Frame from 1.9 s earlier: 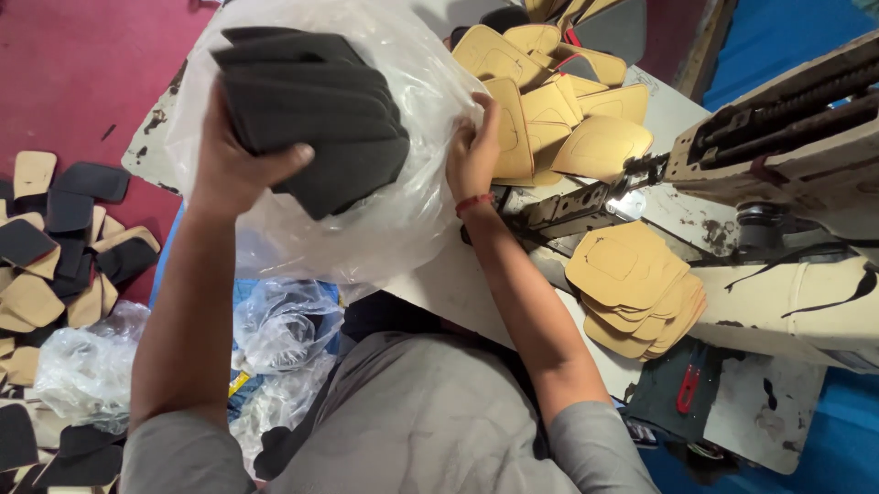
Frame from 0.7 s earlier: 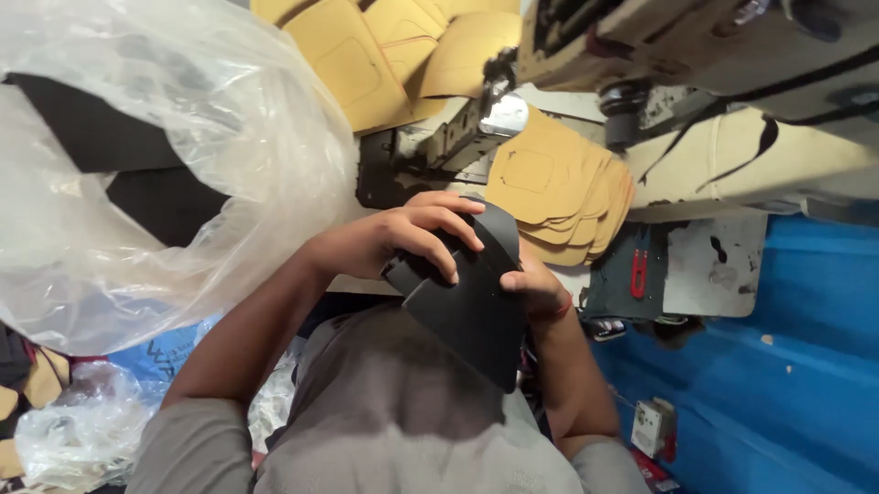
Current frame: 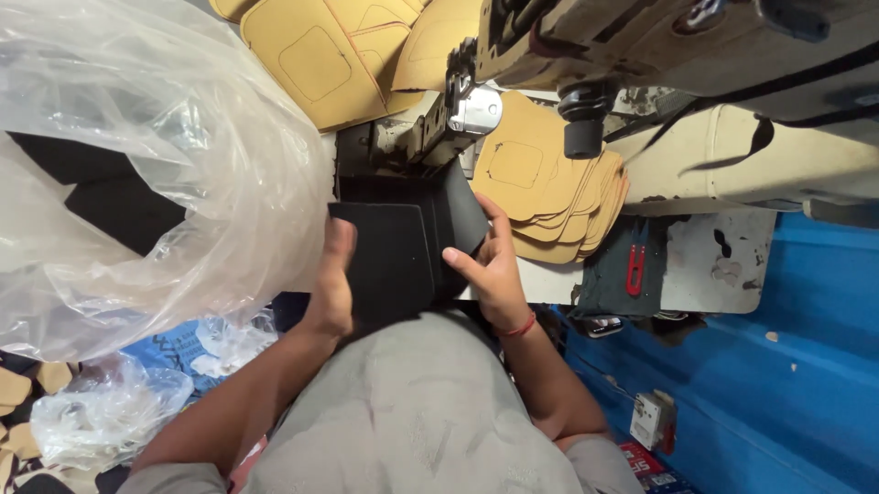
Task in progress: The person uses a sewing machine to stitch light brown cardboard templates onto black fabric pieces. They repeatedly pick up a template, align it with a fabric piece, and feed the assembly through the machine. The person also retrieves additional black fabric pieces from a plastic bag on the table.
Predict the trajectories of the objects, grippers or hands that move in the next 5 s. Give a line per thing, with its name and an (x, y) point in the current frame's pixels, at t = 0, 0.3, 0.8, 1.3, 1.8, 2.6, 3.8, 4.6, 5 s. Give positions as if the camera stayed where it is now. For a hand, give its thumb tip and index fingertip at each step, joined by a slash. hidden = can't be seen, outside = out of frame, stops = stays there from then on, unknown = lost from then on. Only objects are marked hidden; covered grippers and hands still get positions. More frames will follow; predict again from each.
stack of black fabric pieces: (405, 247) (408, 237) (406, 236) (415, 231) (418, 218) (409, 224) (407, 224) (414, 233) (414, 233)
light brown cardboard template: (519, 162) (519, 162) (519, 162) (519, 162) (519, 162) (519, 162) (509, 154) (494, 265) (421, 225)
black fabric piece: hidden hidden hidden hidden hidden hidden (408, 241) (424, 237) (470, 192)
left hand: (342, 224)/(367, 203) (383, 224)/(370, 181) (390, 234)/(373, 206) (408, 247)/(384, 204) (412, 227)/(375, 161) (414, 265)/(368, 191) (398, 247)/(368, 201) (405, 218)/(416, 195) (364, 186)/(408, 176)
right hand: (447, 252)/(470, 194) (467, 222)/(467, 190) (453, 217)/(461, 185) (453, 252)/(449, 218) (435, 245)/(483, 188) (431, 260)/(451, 201) (498, 184)/(553, 145) (492, 261)/(491, 240) (456, 251)/(470, 223)

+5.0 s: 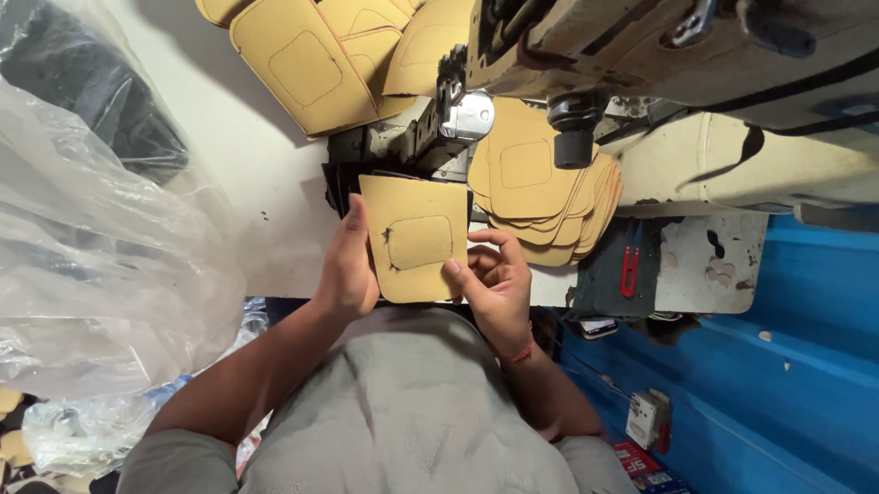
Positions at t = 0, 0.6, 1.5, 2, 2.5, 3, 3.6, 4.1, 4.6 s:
light brown cardboard template: (418, 240) (413, 239) (404, 237) (397, 187) (398, 157) (394, 149) (393, 141) (395, 121) (392, 71)
black fabric piece: (468, 206) (464, 214) (459, 226) hidden hidden hidden hidden hidden hidden
left hand: (361, 201)/(406, 190) (390, 219)/(395, 189) (385, 221)/(383, 191) (376, 166)/(370, 134) (377, 126)/(372, 96) (372, 115)/(371, 77) (377, 186)/(388, 165) (378, 163)/(391, 158) (383, 107)/(397, 108)
right hand: (453, 264)/(468, 236) (450, 267)/(466, 248) (445, 268)/(457, 257) (452, 203)/(445, 218) (639, 214)/(650, 197) (744, 206)/(798, 202) (445, 218)/(429, 211) (447, 195)/(429, 199) (448, 151)/(429, 159)

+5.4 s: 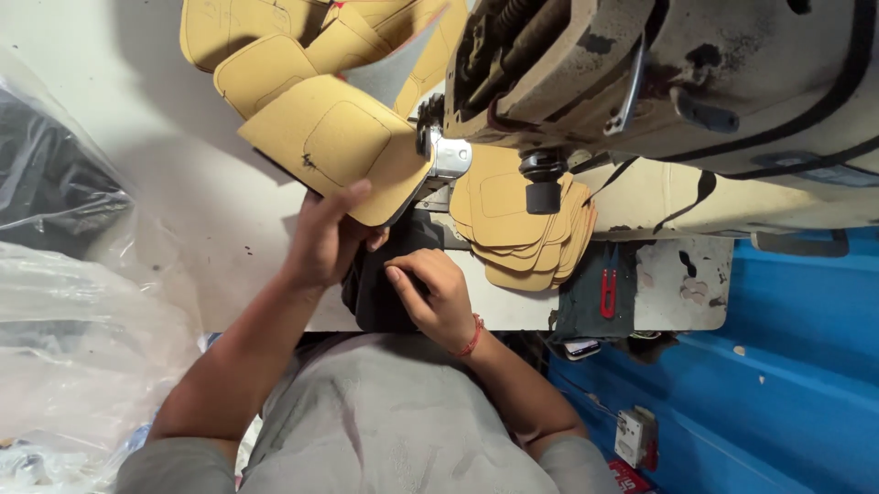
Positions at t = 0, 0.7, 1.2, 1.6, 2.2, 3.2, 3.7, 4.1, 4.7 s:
light brown cardboard template: (343, 145) (356, 172) (353, 165) (353, 141) (355, 162) (374, 163) (375, 113) (372, 65) (378, 78)
left hand: (361, 180)/(370, 171) (377, 199)/(371, 186) (392, 180)/(390, 174) (361, 156)/(382, 161) (345, 222)/(321, 200) (371, 215)/(352, 180) (382, 161)/(354, 125) (380, 119)/(351, 73) (375, 110)/(327, 47)
right hand: (392, 274)/(392, 270) (385, 278)/(386, 273) (397, 273)/(397, 271) (381, 290)/(384, 278) (416, 265)/(404, 250) (426, 239)/(411, 251) (430, 202)/(419, 220) (734, 241)/(748, 221) (614, 214)/(635, 200)

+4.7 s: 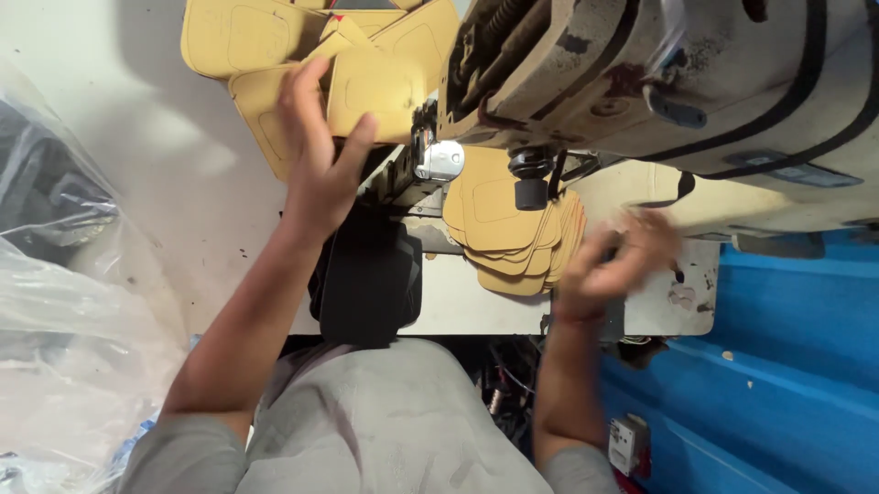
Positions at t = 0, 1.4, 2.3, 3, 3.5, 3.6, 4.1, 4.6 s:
light brown cardboard template: (374, 95) (340, 110) stops
light brown cardboard template: (497, 199) (386, 260) (369, 235) (367, 198) (371, 193) (373, 195) (365, 176) (365, 130)
black fabric piece: (368, 281) (330, 229) hidden hidden hidden hidden hidden hidden
left hand: (371, 123)/(325, 62) (364, 250)/(374, 221) (353, 215)/(355, 180) (351, 177)/(356, 139) (355, 171)/(356, 133) (360, 202)/(350, 151) (355, 220)/(367, 207) (364, 168)/(372, 155)
right hand: (606, 224)/(626, 209) (420, 286)/(435, 249) (424, 244)/(417, 256) (705, 236)/(741, 223) (448, 260)/(446, 234) (421, 268)/(416, 259) (414, 251)/(396, 254) (418, 204)/(399, 217)

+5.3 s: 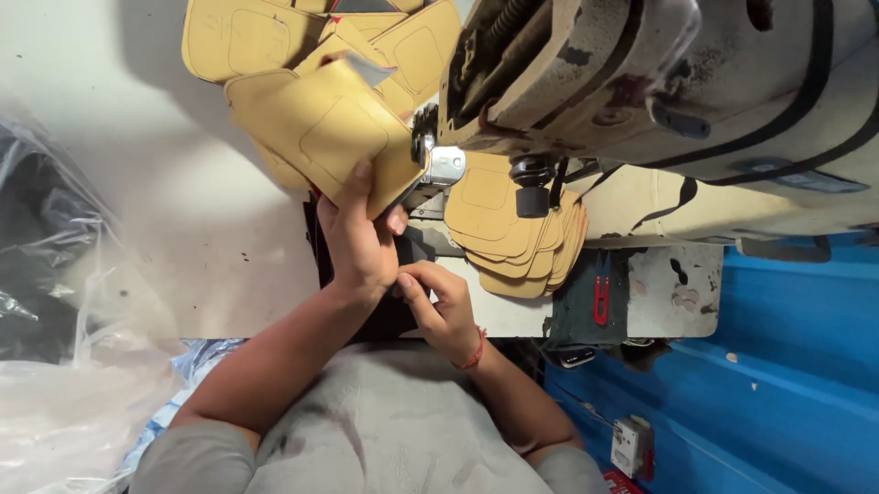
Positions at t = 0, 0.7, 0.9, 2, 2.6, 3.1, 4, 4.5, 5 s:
light brown cardboard template: (343, 137) (340, 166) (347, 176) (352, 154) (352, 157) (373, 206) (376, 186) (375, 145) (371, 94)
left hand: (362, 165)/(365, 160) (361, 205)/(365, 197) (378, 217)/(372, 220) (389, 173)/(395, 178) (409, 233)/(401, 221) (353, 168)/(360, 165) (373, 212)/(334, 143) (393, 178)/(330, 101) (386, 127)/(321, 48)
right hand: (402, 279)/(396, 282) (405, 285)/(399, 285) (402, 285)/(397, 286) (404, 284)/(399, 285) (419, 275)/(411, 273) (396, 277)/(391, 267) (418, 266)/(403, 267) (430, 226)/(412, 234) (742, 238)/(755, 233)

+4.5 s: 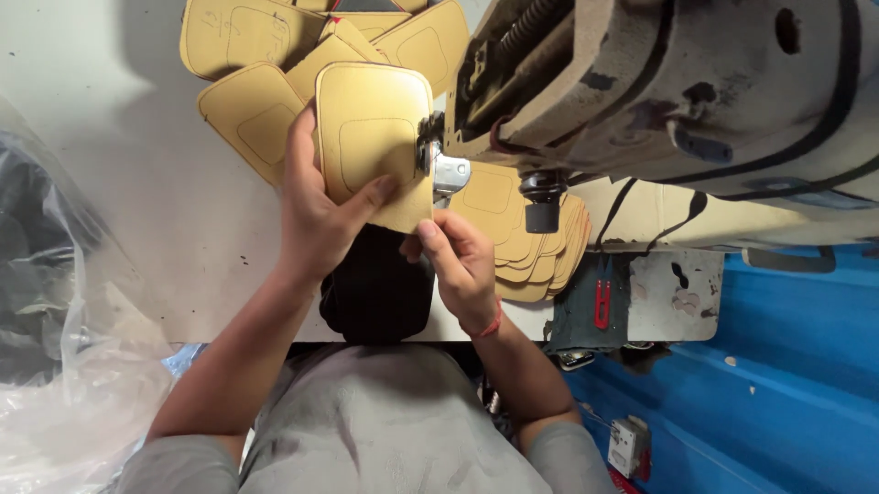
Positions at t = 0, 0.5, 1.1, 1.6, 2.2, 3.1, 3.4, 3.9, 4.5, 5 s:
light brown cardboard template: (375, 147) (371, 95) (366, 67) (362, 129) stops
light brown cardboard template: (488, 198) (488, 198) (488, 198) (488, 198) (456, 216) (429, 272) (437, 268) (505, 275) (373, 305) (367, 297)
black fabric piece: hidden (377, 278) (377, 278) (382, 283) (383, 293) (378, 288) (377, 285) (374, 282) (379, 239) (392, 342)
left hand: (393, 180)/(329, 102) (386, 129)/(320, 48) (384, 96)/(333, 30) (389, 274)/(375, 244) (383, 308)/(371, 274) (368, 263)/(364, 241) (368, 262)/(364, 244) (364, 257)/(357, 235) (321, 261)/(358, 246) (349, 268)/(356, 240)
right hand: (430, 228)/(412, 236) (742, 242)/(754, 236) (723, 243)/(742, 231) (487, 223)/(534, 193) (475, 216)/(502, 193) (471, 252)/(469, 258) (472, 256)/(450, 251) (539, 261)/(526, 245) (419, 300)/(427, 283) (414, 301)/(425, 283)

